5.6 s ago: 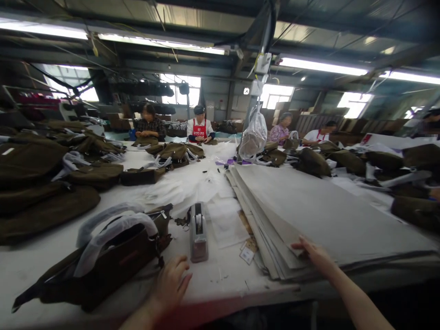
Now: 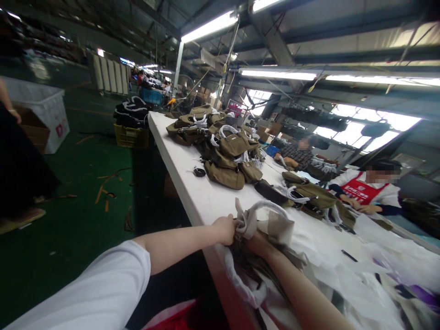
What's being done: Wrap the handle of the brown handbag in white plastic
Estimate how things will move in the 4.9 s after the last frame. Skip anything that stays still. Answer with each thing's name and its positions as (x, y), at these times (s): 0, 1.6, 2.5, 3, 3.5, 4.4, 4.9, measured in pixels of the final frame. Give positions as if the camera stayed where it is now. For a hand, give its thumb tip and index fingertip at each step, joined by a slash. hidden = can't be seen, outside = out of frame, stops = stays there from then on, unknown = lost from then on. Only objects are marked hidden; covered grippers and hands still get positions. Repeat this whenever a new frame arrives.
brown handbag with wrapped handles: (253, 273) (254, 292) (255, 295) (262, 290) (268, 285) (260, 285) (263, 286)
grey stuffing paper sheet: (269, 225) hidden (304, 272) hidden hidden hidden hidden
left hand: (234, 241)/(238, 230) (258, 240)/(256, 235) (267, 275)/(264, 269) unknown

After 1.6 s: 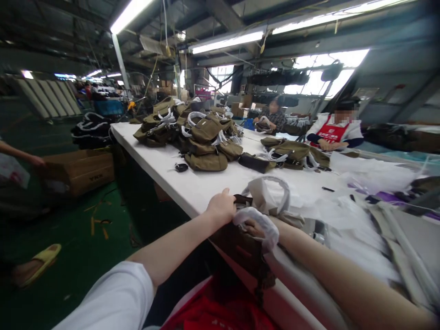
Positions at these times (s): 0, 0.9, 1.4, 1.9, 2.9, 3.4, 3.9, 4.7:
brown handbag with wrapped handles: (244, 249) (245, 251) (248, 245) (251, 239) (247, 243) (249, 242) (251, 241) (254, 252)
left hand: (237, 207)/(237, 204) (252, 232)/(248, 229) unknown

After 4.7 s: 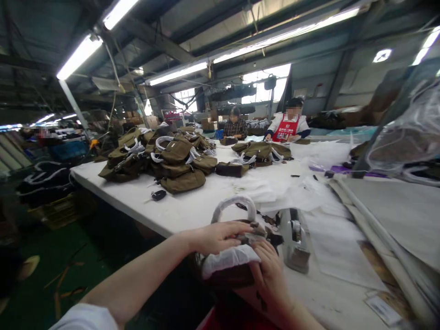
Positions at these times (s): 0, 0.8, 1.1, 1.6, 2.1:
brown handbag with wrapped handles: (232, 263) (231, 251) (223, 251) (230, 244) (227, 246)
right hand: (250, 257)/(245, 259) (222, 236)/(226, 249) (226, 226)/(230, 239) (246, 208)/(250, 223) (256, 216)/(260, 206)

